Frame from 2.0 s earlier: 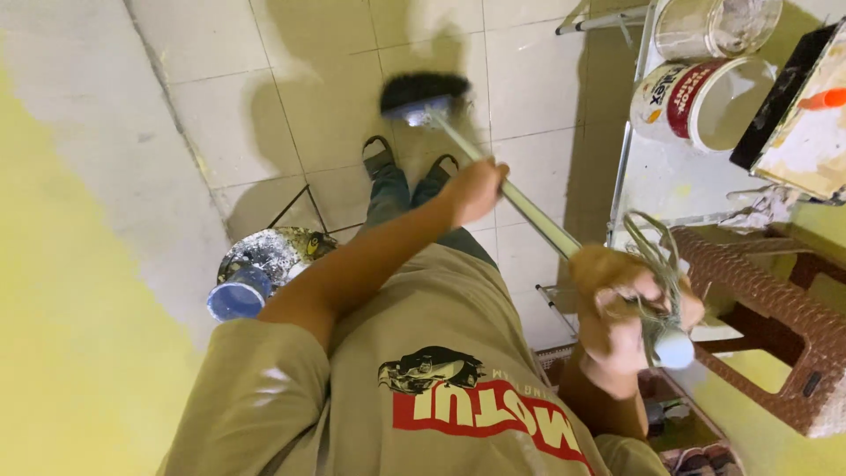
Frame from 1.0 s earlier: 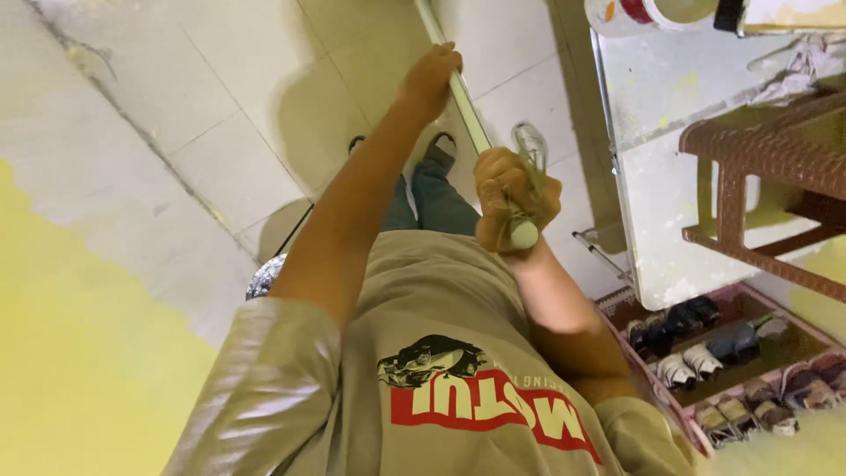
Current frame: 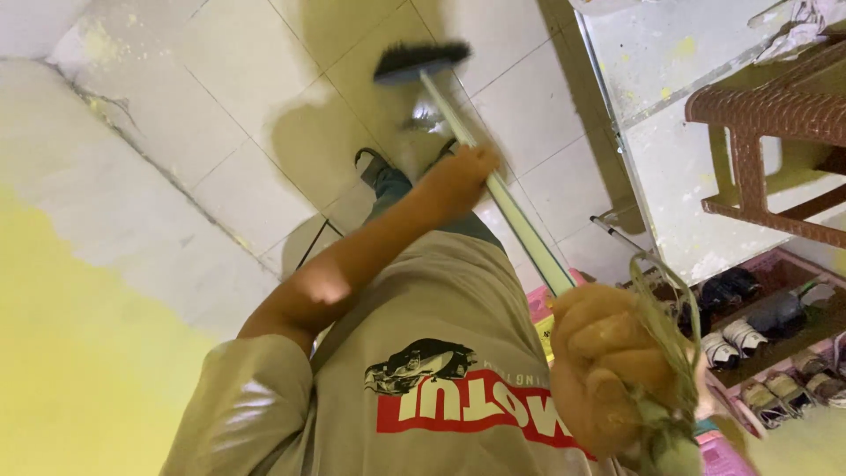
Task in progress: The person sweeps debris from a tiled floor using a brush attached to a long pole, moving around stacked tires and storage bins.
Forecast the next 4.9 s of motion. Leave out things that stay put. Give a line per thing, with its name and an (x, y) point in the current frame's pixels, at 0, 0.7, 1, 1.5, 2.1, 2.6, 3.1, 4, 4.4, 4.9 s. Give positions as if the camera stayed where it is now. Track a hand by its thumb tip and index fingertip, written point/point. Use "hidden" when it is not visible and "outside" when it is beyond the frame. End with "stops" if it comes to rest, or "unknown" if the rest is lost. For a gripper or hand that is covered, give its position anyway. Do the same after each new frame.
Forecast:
long-handled broom with black bristles: (497, 188) (503, 174) (506, 204) (499, 159) (391, 108) (346, 37) outside outside outside outside
left hand: (483, 180)/(489, 173) (489, 167)/(494, 164) (488, 195)/(492, 192) (485, 147)/(495, 141) (404, 112)/(419, 104) (381, 70)/(393, 56) outside outside outside outside
right hand: (561, 299)/(574, 314) (543, 236)/(552, 245) (614, 300)/(621, 307) (600, 308)/(594, 314) (407, 231)/(424, 211) (293, 153)/(317, 148) outside outside unknown

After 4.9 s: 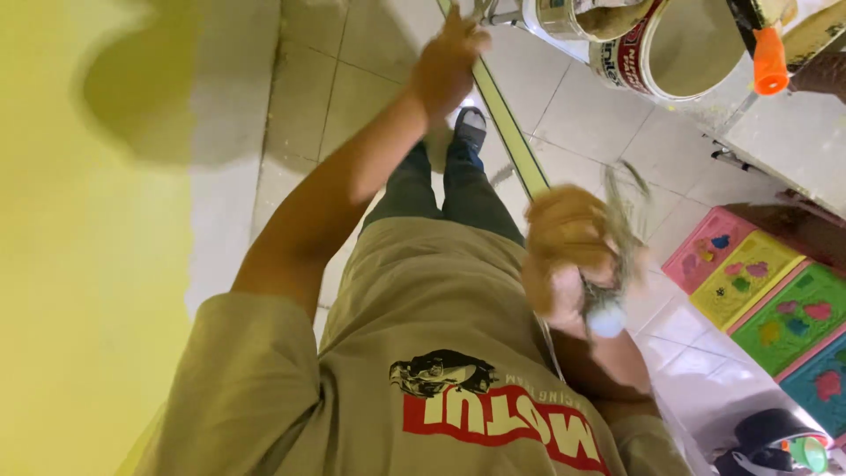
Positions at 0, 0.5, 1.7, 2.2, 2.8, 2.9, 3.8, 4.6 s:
long-handled broom with black bristles: (481, 74) (505, 112) (478, 137) (547, 223) (472, 167) (484, 178) (479, 299) (518, 341)
left hand: (466, 57)/(485, 43) (493, 101)/(505, 87) (475, 126)/(474, 115) (531, 205)/(543, 189) (465, 131)/(467, 123) (474, 147)/(475, 136) (474, 244)/(480, 229) (512, 284)/(517, 277)
right hand: (555, 264)/(546, 259) (597, 248)/(584, 258) (610, 238)/(591, 232) (680, 384)/(674, 372) (550, 264)/(549, 262) (576, 269)/(576, 264) (544, 467)/(546, 452) outside

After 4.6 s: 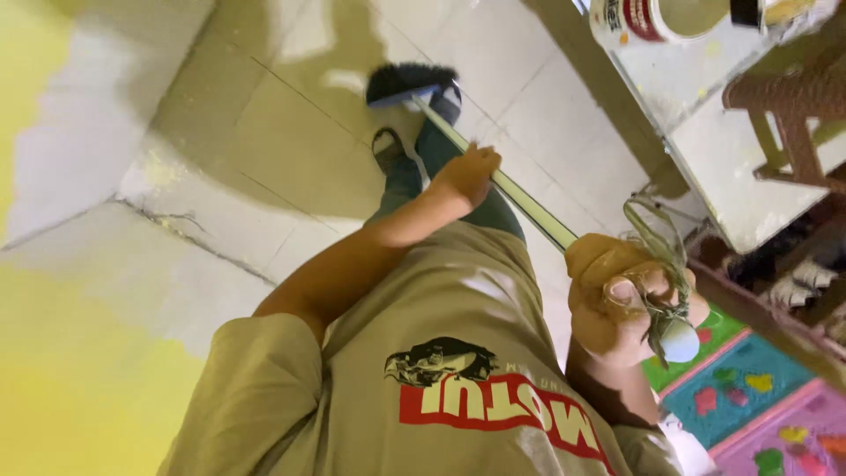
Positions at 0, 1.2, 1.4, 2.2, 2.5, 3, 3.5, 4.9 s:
long-handled broom with black bristles: (504, 184) (626, 230) (653, 254) (567, 236) (617, 280) (625, 270) (580, 266) (656, 323)
left hand: (484, 176)/(493, 169) (578, 206)/(589, 203) (599, 227)/(613, 224) (537, 208)/(538, 201) (583, 249)/(591, 243) (573, 227)/(590, 223) (558, 228)/(558, 227) (606, 276)/(612, 272)
right hand: (618, 290)/(631, 295) (764, 328)/(765, 341) (814, 360)/(808, 367) (688, 332)/(687, 341) (751, 370)/(756, 383) (743, 423)/(751, 433) (668, 373)/(672, 380) (785, 440)/(796, 453)

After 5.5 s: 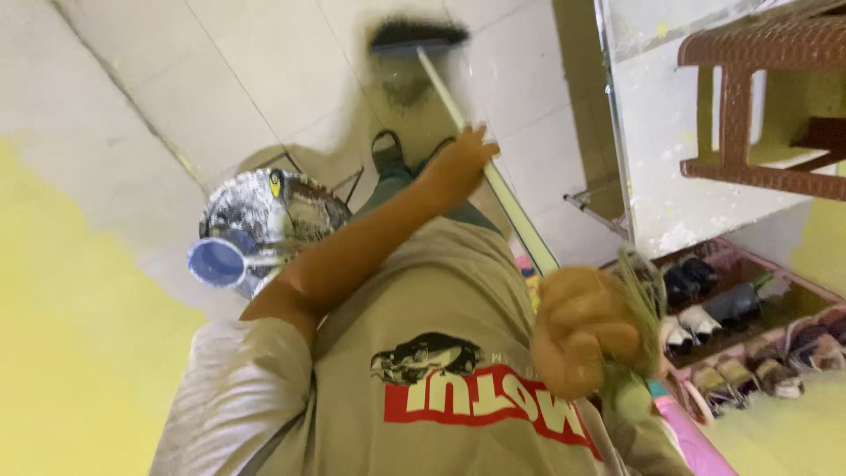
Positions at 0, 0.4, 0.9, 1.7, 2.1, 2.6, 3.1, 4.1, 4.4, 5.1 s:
long-handled broom with black bristles: (493, 175) (414, 122) (463, 215) (485, 152) (538, 262) (544, 294) (461, 201) (503, 327) (482, 304) (471, 413)
left hand: (475, 163)/(491, 151) (414, 110)/(415, 103) (461, 212)/(461, 204) (467, 135)/(477, 130) (514, 237)/(518, 235) (514, 259)/(525, 252) (450, 169)/(452, 162) (481, 273)/(500, 262) (466, 252)/(470, 246) (465, 370)/(477, 359)
right hand: (576, 324)/(571, 327) (454, 206)/(467, 214) (533, 331)/(558, 337) (536, 257)/(557, 265) (634, 366)/(644, 380) outside (506, 326)/(512, 331) outside (530, 447)/(530, 440) outside

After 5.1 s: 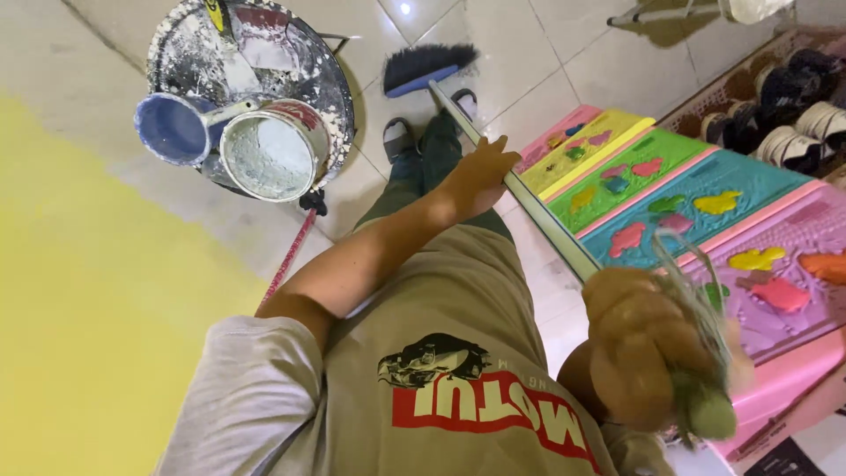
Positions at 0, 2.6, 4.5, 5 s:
long-handled broom with black bristles: (517, 189) (548, 240) (526, 340) (513, 346)
left hand: (504, 182)/(519, 160) (531, 207)/(541, 204) (517, 307)/(531, 302) unknown
right hand: (664, 323)/(646, 319) (647, 414)/(650, 408) outside (545, 403)/(548, 399)

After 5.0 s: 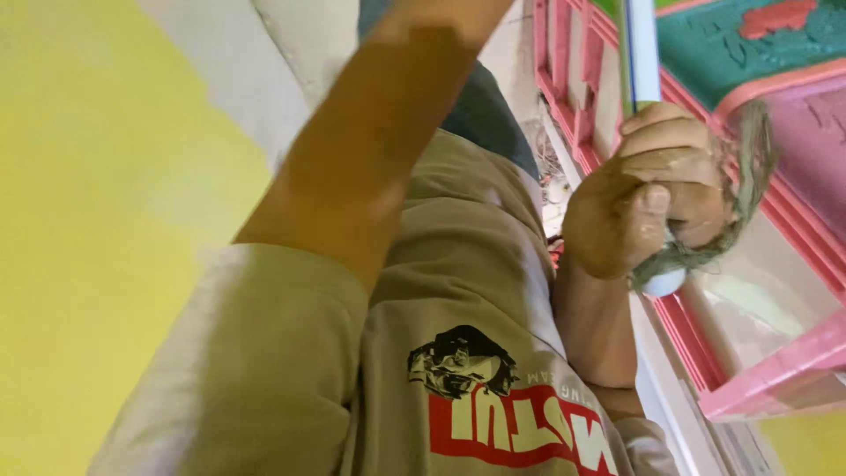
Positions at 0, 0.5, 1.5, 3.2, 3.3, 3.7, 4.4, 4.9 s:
long-handled broom with black bristles: (638, 40) (620, 158) (482, 110) (488, 271) (486, 297) (487, 314) (498, 242) (511, 295)
right hand: (658, 198)/(644, 199) (727, 442)/(719, 419) (488, 302)/(484, 293) (516, 367)/(513, 357) (520, 402)/(518, 395) outside (473, 378)/(482, 374) (522, 430)/(523, 431)

